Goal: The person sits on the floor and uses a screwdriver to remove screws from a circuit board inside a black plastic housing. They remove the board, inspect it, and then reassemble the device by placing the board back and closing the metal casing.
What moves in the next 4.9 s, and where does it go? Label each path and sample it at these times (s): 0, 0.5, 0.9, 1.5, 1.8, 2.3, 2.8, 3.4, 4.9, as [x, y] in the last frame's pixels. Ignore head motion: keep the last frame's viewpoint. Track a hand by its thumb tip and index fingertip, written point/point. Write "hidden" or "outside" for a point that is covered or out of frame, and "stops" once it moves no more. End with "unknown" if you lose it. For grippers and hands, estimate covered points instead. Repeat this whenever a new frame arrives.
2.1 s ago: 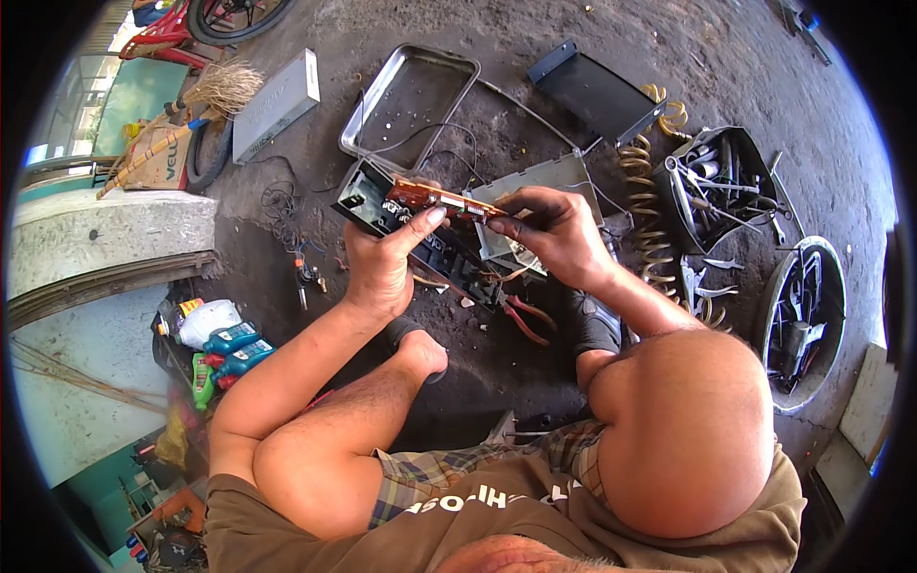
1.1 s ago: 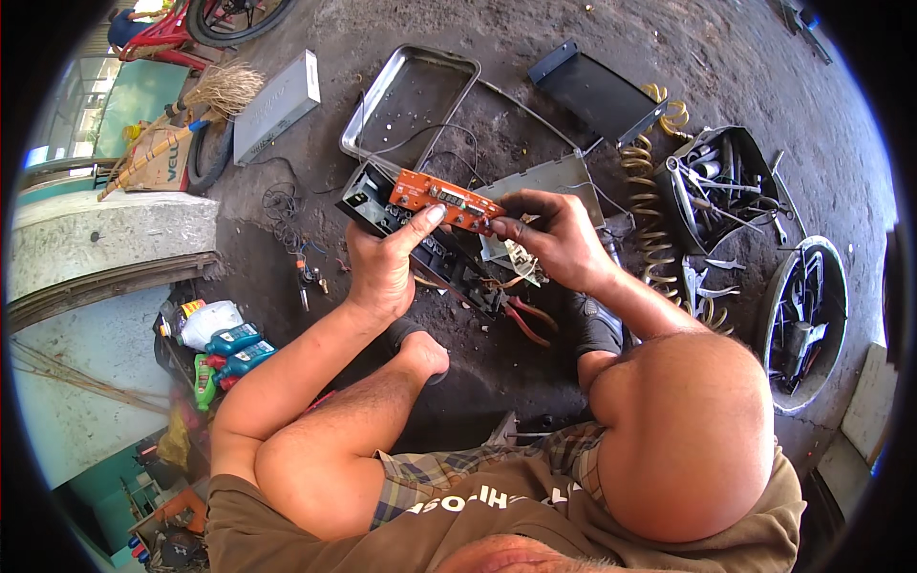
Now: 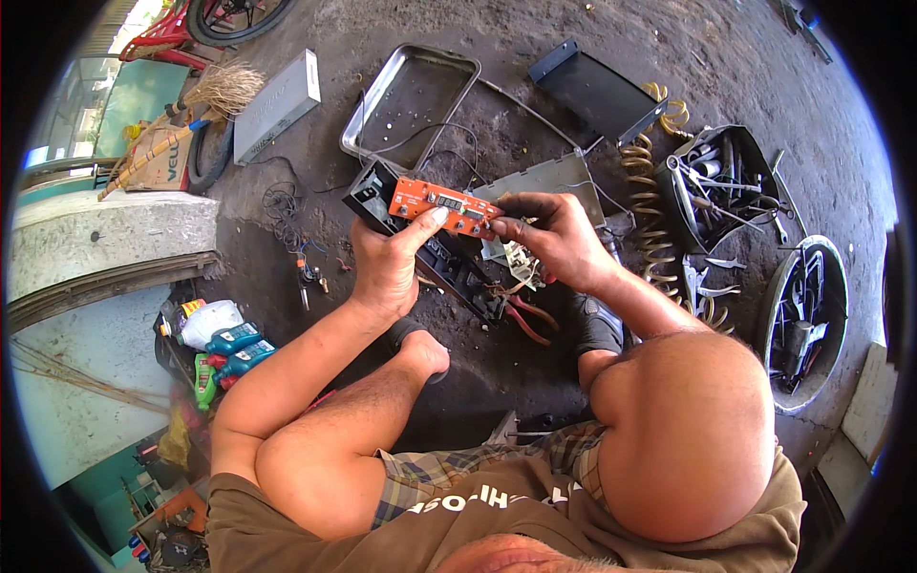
left hand: [443, 216]/[432, 193] [441, 209]/[435, 196] [441, 216]/[434, 196] [442, 224]/[434, 201] [442, 221]/[435, 199] [436, 211]/[434, 197] [426, 210]/[421, 191] [417, 208]/[404, 189] [415, 209]/[404, 188]

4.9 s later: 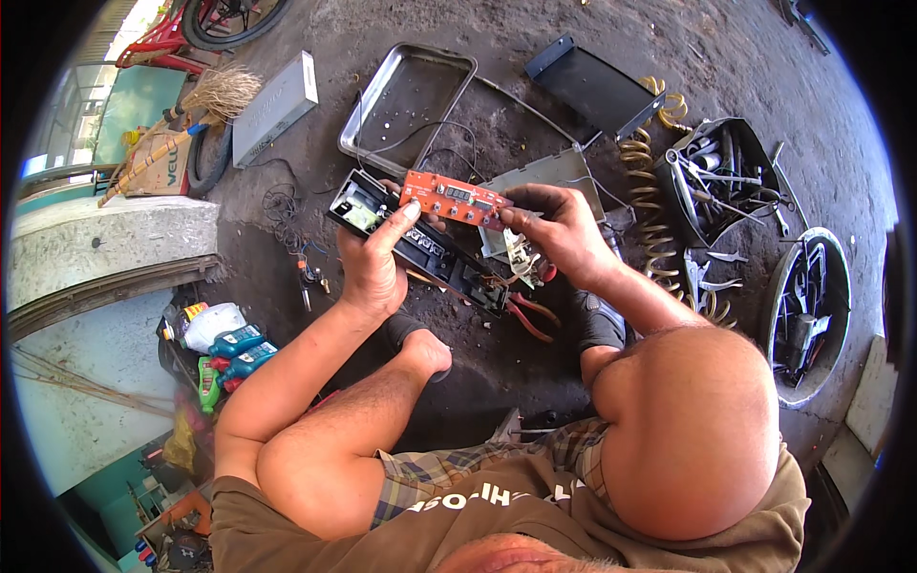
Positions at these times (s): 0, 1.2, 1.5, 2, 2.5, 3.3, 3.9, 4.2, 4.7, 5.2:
narrow orange and green circuit board: [456, 201] [455, 198] [450, 204] [475, 159] [535, 179] [485, 193] stops
black plastic front panel: [418, 244] [414, 241] [412, 240] [402, 233] [364, 216] [393, 225] [387, 218] [384, 216] [391, 223] [401, 193]
green main circuit board with wires: [521, 255] [521, 250] [523, 242] [520, 236] [469, 215] [503, 276] [512, 258] [506, 266] [490, 259] hidden
red-handled screwdriver: [549, 272] [548, 269] [547, 260] [545, 263] [561, 278] [532, 304] [532, 304] [532, 304] [532, 304] hidden
left hand: [413, 208]/[401, 188] [412, 207]/[398, 184] [401, 219]/[391, 187] [370, 207]/[372, 182] [310, 191]/[315, 166] [360, 190]/[364, 172] [406, 219]/[399, 189] [392, 221]/[391, 178] [372, 197]/[389, 173] [395, 186]/[408, 157]
right hand: [505, 214]/[496, 204] [508, 211]/[496, 202] [508, 213]/[496, 196] [520, 193]/[514, 190] [553, 181]/[549, 184] [489, 266]/[489, 251] [524, 237]/[526, 241] [518, 257]/[523, 257] [480, 266]/[481, 260] [460, 265]/[445, 254]

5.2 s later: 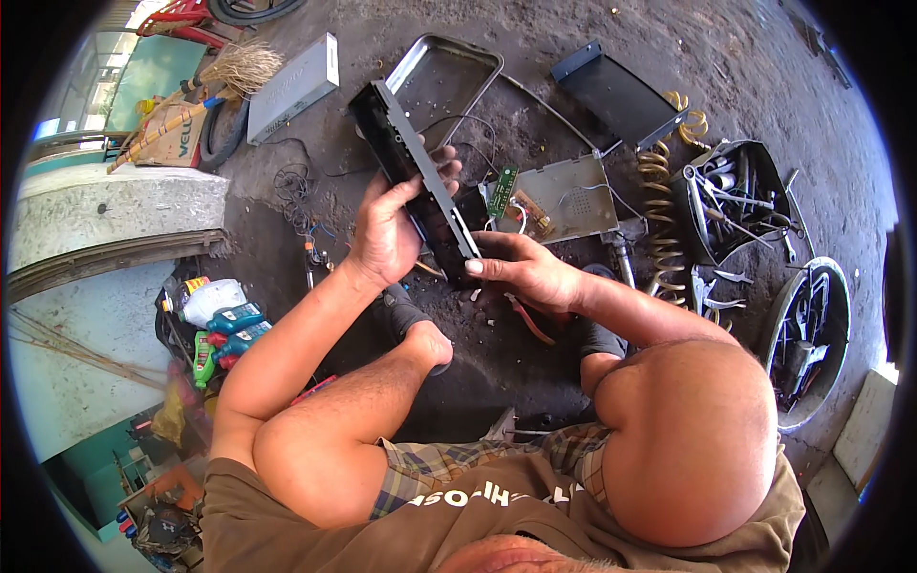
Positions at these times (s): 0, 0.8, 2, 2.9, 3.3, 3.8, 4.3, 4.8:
left hand: [416, 175]/[431, 147] [415, 176]/[423, 141] [432, 183]/[416, 168] [434, 183]/[415, 164] [434, 183]/[416, 163] [426, 177]/[418, 153] [364, 154]/[400, 136] [374, 156]/[404, 137]
right hand: [474, 260]/[458, 247] [510, 223]/[477, 251] [512, 226]/[484, 232] [513, 224]/[489, 235] [513, 223]/[490, 239] [514, 227]/[486, 237] [496, 266]/[494, 229] [513, 225]/[527, 185]

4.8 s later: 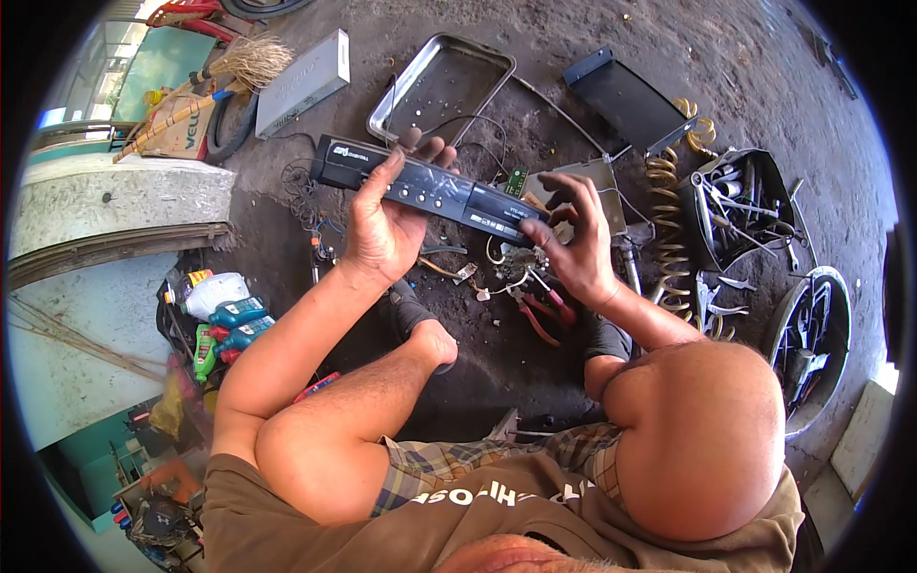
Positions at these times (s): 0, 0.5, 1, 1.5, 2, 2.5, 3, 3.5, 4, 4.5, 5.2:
narrow orange and green circuit board: [514, 182] [514, 182] [514, 182] [514, 182] [514, 182] [514, 182] [514, 182] [514, 182] [514, 182] [514, 182] [489, 189]
black plastic front panel: [431, 189] [445, 178] [462, 175] [464, 171] [466, 172] [467, 177] [561, 104] [687, 57] [687, 69] [699, 66] [699, 66]
green main circuit board with wires: [521, 262] [521, 262] [521, 262] [521, 262] [521, 262] [521, 262] [521, 262] [521, 262] [521, 262] [521, 262] [485, 248]
left hand: [391, 151]/[420, 133] [400, 168]/[413, 158] [438, 188]/[427, 164] [417, 168]/[419, 155] [411, 180]/[412, 156] [424, 187]/[428, 160] [456, 250]/[459, 231] [456, 280]/[460, 265] [445, 278]/[449, 264] [447, 273]/[449, 259] [491, 270]/[501, 214]
right hand: [526, 225]/[540, 186] [552, 202]/[532, 202] [571, 190]/[550, 189] [578, 186]/[554, 185] [558, 203]/[560, 173] [546, 223]/[550, 206] [622, 149]/[624, 150] [707, 73]/[709, 89] [703, 88]/[712, 88] [565, 227]/[562, 209] [489, 277]/[492, 246]

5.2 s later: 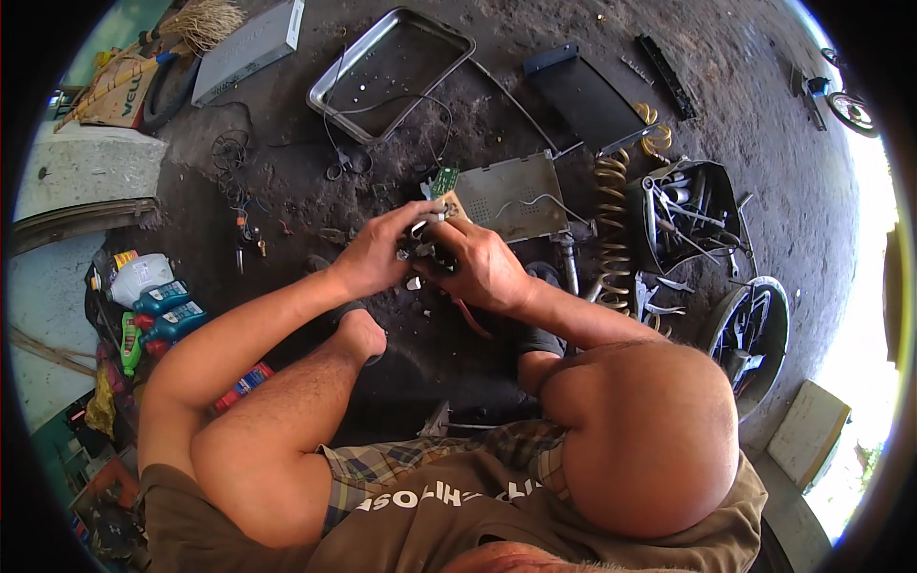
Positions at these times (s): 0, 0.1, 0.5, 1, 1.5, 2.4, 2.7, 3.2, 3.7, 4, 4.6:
narrow orange and green circuit board: [441, 182] [438, 189] [436, 161] hidden hidden hidden hidden hidden hidden hidden hidden
green main circuit board with wires: [427, 244] [427, 237] [550, 161] [671, 159] [647, 209] [479, 228] stops
silver metal chassis base: [504, 199] [504, 199] [504, 199] [490, 206] [482, 189] [445, 133] [467, 135] [443, 151] [400, 150] [389, 156] [402, 172]
black metal cover: [586, 99] [586, 99] [586, 99] [586, 99] [586, 99] [586, 99] [586, 99] [586, 99] [586, 99] [595, 100] [662, 34]
left hand: [427, 262]/[442, 203] [422, 252]/[439, 199] [419, 192]/[415, 167] [433, 271]/[438, 254] [420, 201]/[410, 187] [336, 162]/[333, 152] [390, 231]/[378, 187] [352, 165]/[377, 153] [321, 171]/[338, 155] [309, 167]/[334, 156] [281, 157]/[328, 145]
right hand: [425, 270]/[430, 237] [427, 266]/[430, 230] [585, 147]/[592, 122] [732, 167]/[734, 142] [666, 205]/[674, 178] [541, 151]/[489, 159] [563, 161]/[521, 152] [536, 189]/[503, 166] [571, 156]/[567, 161] [614, 135]/[611, 154] [640, 141]/[648, 125]

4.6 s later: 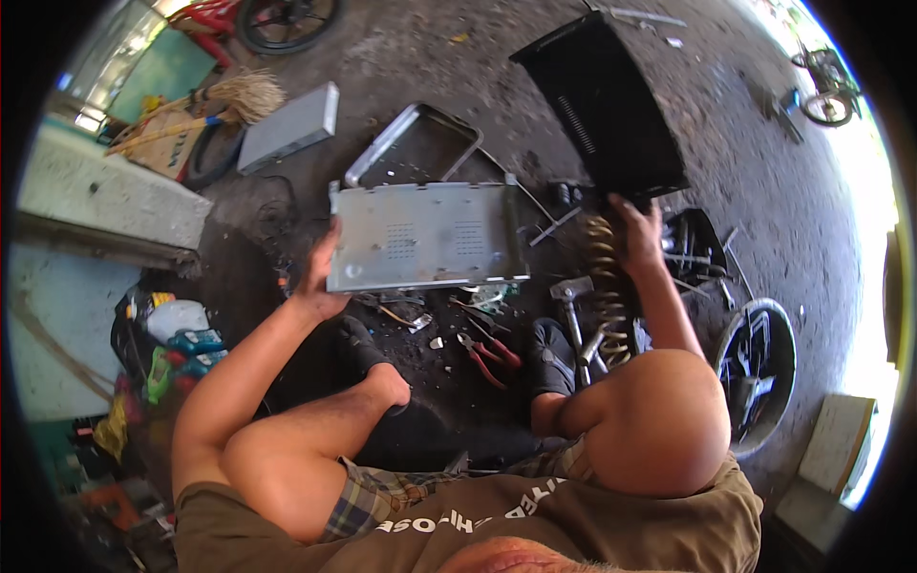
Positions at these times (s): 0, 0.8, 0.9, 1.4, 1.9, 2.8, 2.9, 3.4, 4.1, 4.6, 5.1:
silver metal chassis base: [427, 235] [408, 207] [405, 217] [389, 253] [396, 264] [410, 262] [414, 267] [390, 259] [413, 268] stops
black metal cover: [602, 106] [376, 129] [382, 133] [373, 174] [356, 199] [376, 194] [387, 196] [370, 195] [390, 209] [386, 200] [391, 202]
left hand: [334, 219]/[369, 215] [264, 179]/[311, 166] [265, 188]/[311, 173] [249, 209]/[294, 194] [278, 238]/[305, 223] [318, 250]/[339, 228] [341, 256]/[359, 232] [247, 213]/[292, 189] [272, 211]/[321, 193] [264, 214]/[317, 197] [272, 211]/[325, 198]
right hand: [612, 197]/[618, 184] [602, 143]/[603, 79] [602, 142]/[600, 78] [560, 150]/[535, 106] [532, 163]/[492, 127] [525, 142]/[503, 96] [539, 103]/[508, 134] [466, 134]/[474, 162] [490, 118]/[470, 159] [493, 125]/[476, 174] [490, 123]/[474, 162]

